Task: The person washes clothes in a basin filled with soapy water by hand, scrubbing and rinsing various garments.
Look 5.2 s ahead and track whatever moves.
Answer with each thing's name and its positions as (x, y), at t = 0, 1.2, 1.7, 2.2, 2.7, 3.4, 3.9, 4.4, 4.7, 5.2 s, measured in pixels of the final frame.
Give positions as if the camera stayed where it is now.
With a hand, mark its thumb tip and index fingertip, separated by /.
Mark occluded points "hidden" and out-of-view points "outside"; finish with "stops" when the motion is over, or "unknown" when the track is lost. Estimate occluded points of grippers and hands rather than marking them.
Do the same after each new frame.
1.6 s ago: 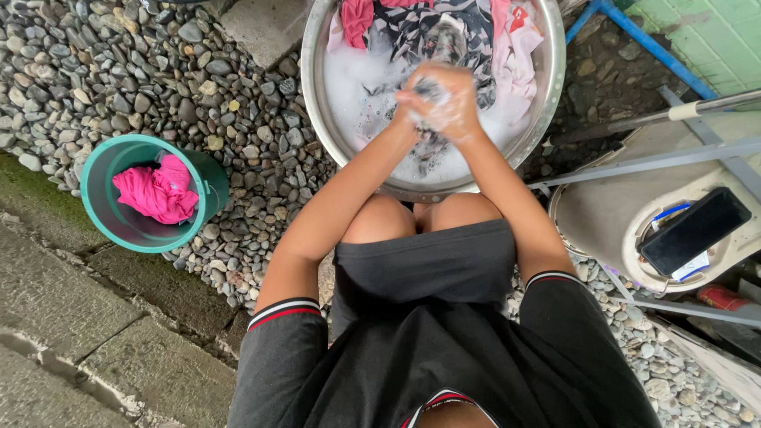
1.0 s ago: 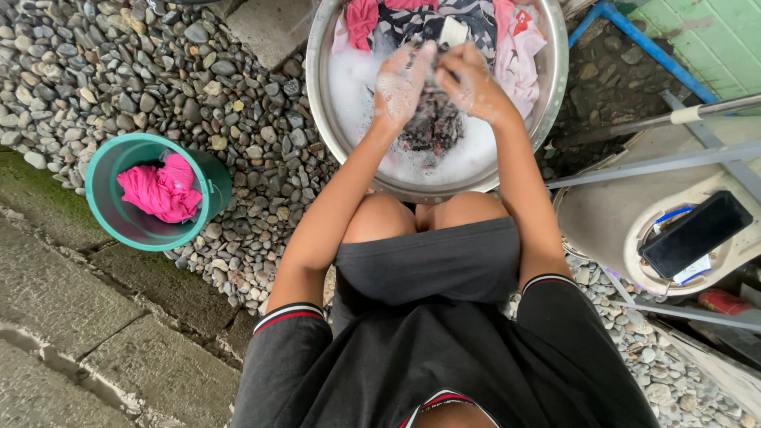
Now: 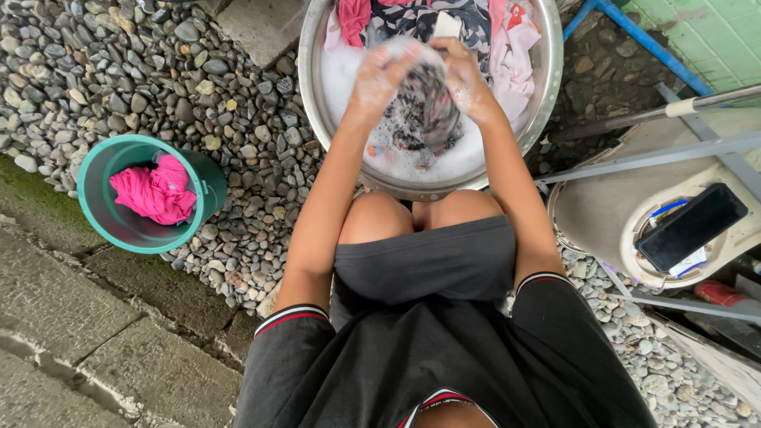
dark floral garment: (423, 105) (428, 96) (428, 111) (411, 83) (420, 107) (382, 131) (379, 146) (395, 115) (405, 100) (404, 133)
left hand: (411, 56)/(419, 59) (389, 43)/(403, 42) (440, 66)/(451, 68) (362, 37)/(369, 23) (401, 74)/(417, 81) (372, 127)/(369, 120) (379, 135)/(370, 137) (371, 85)/(370, 80) (321, 70)/(332, 61) (369, 121)/(351, 122)
right hand: (436, 60)/(427, 50) (444, 73)/(454, 58) (417, 71)/(426, 62) (431, 112)/(447, 80) (402, 72)/(415, 53) (409, 158)/(410, 143) (403, 144)/(411, 127) (425, 130)/(435, 106) (495, 124)/(490, 77) (473, 140)/(471, 116)

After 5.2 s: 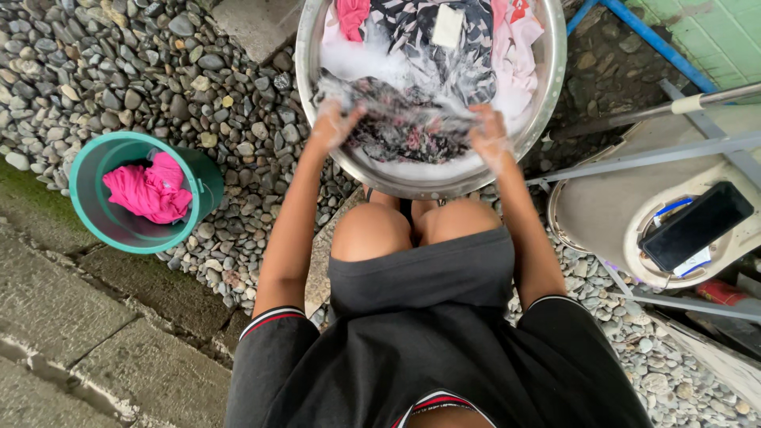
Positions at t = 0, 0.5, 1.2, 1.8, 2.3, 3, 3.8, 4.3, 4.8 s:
dark floral garment: (404, 124) (393, 139) (393, 112) (407, 126) (392, 130) (390, 119) (392, 122) (378, 135) (472, 102)
left hand: (368, 112)/(350, 113) (378, 142)/(382, 138) (348, 89)/(341, 88) (408, 119)/(401, 115) (380, 123)/(371, 108) (399, 119)/(389, 100) (380, 123)/(356, 90) (372, 129)/(362, 99) (427, 129)/(415, 80)
right hand: (474, 130)/(472, 106) (408, 145)/(417, 117) (433, 137)/(438, 111) (420, 103)/(426, 97) (401, 159)/(403, 140) (390, 146)/(386, 125) (411, 158)/(422, 139) (411, 128)/(420, 118) (515, 99)/(520, 95)

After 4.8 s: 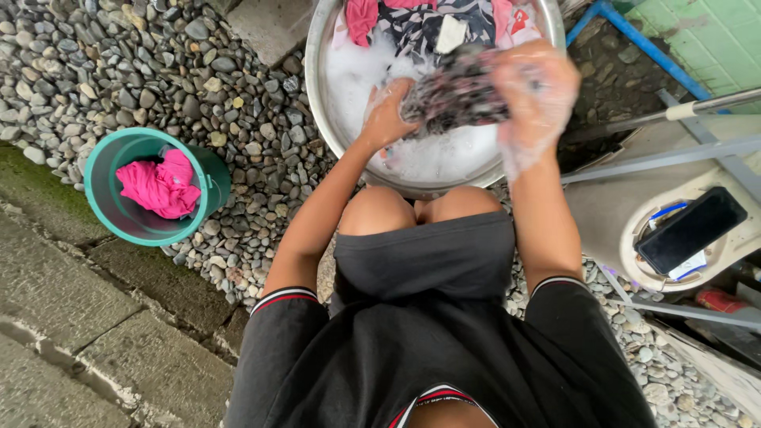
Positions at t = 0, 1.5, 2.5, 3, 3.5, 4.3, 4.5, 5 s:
dark floral garment: (461, 90) (413, 100) (394, 90) (385, 104) (403, 132) (438, 103) (457, 43) outside
left hand: (422, 124)/(410, 77) (392, 63)/(404, 59) (361, 57)/(383, 49) (388, 61)/(408, 64) (426, 108)/(425, 108) (322, 84)/(330, 81) (361, 135)/(369, 136) (396, 142)/(400, 142)
right hand: (496, 73)/(501, 71) (439, 63)/(406, 65) (436, 54)/(428, 51) (381, 121)/(387, 112) (375, 153)/(376, 147) (462, 64)/(446, 63) (497, 37)/(476, 30) (462, 138)/(454, 137)

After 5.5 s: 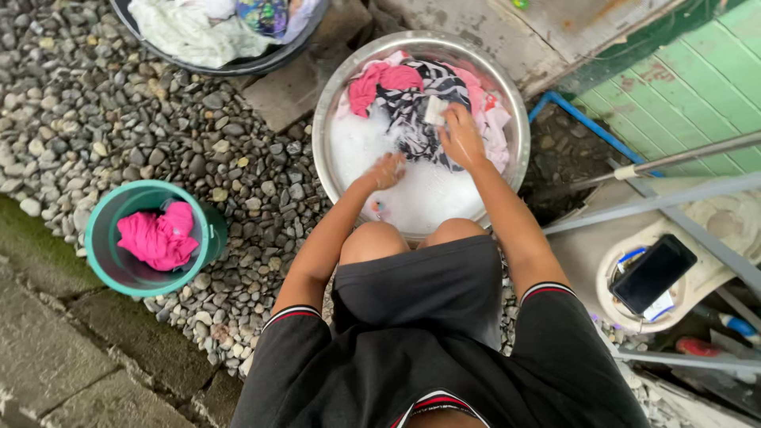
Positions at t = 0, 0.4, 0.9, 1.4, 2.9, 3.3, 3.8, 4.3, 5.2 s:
black and white patterned garment: (422, 113) (422, 113) (422, 113) (422, 113) (430, 116) (425, 112) (448, 126) stops
coral pink garment: (378, 83) (378, 83) (378, 83) (378, 83) (378, 83) (378, 83) (355, 105) (367, 144) (410, 174)
small pale pink garment: (379, 209) (387, 196) (399, 176) hidden hidden hidden hidden hidden hidden
left hand: (405, 171)/(404, 160) (398, 207)/(398, 189) (387, 167)/(392, 147) (386, 216)/(393, 201) (391, 186)/(396, 170) (383, 210)/(383, 207) (361, 172)/(359, 172) (367, 202)/(367, 202) (351, 134)/(348, 129)
right hand: (440, 129)/(441, 117) (425, 132)/(431, 108) (434, 194)/(431, 184) (425, 207)/(421, 196) (410, 211)/(412, 208) (409, 200)/(409, 194) (386, 160)/(384, 147) (398, 211)/(404, 200) (475, 148)/(475, 144)

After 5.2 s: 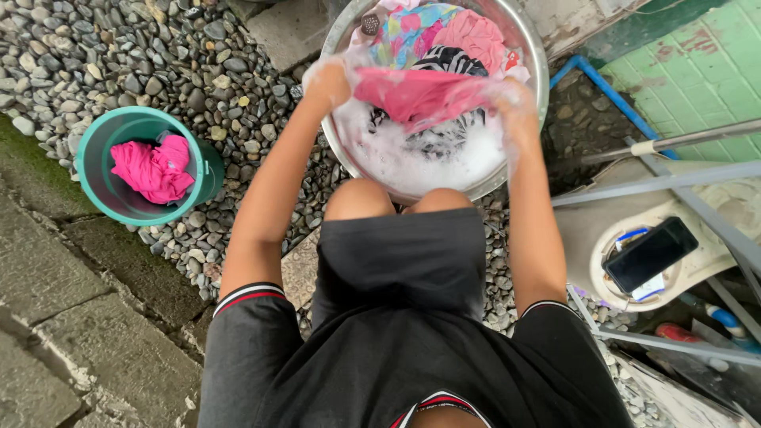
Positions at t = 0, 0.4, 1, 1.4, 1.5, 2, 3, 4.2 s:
coral pink garment: (422, 95) (483, 144) (442, 125) (406, 95) (401, 96) (428, 129) (467, 116) (478, 150)
left hand: (357, 75)/(355, 71) (422, 36)/(424, 24) (406, 58)/(402, 44) (415, 64)/(408, 53) (417, 66)/(409, 56) (427, 102)/(418, 71) outside (440, 68)/(443, 74)
right hand: (486, 97)/(487, 93) (574, 86)/(587, 90) (503, 89)/(513, 82) (424, 131)/(421, 113) (424, 126)/(419, 113) (460, 71)/(453, 63) (469, 77)/(469, 71) (474, 54)/(475, 54)

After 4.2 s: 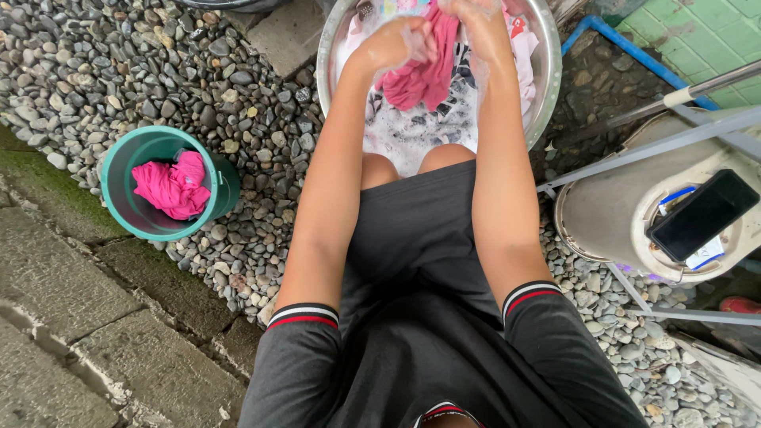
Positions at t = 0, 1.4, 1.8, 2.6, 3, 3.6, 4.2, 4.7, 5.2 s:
coral pink garment: (424, 65) (409, 35) (424, 37) (420, 17) (402, 17) (430, 3) (424, 10) (427, 5) (415, 6)
left hand: (421, 36)/(424, 43) outside (400, 24)/(404, 11) outside outside outside outside outside outside
right hand: (445, 8)/(446, 9) (428, 31)/(433, 24) outside outside outside outside outside outside outside

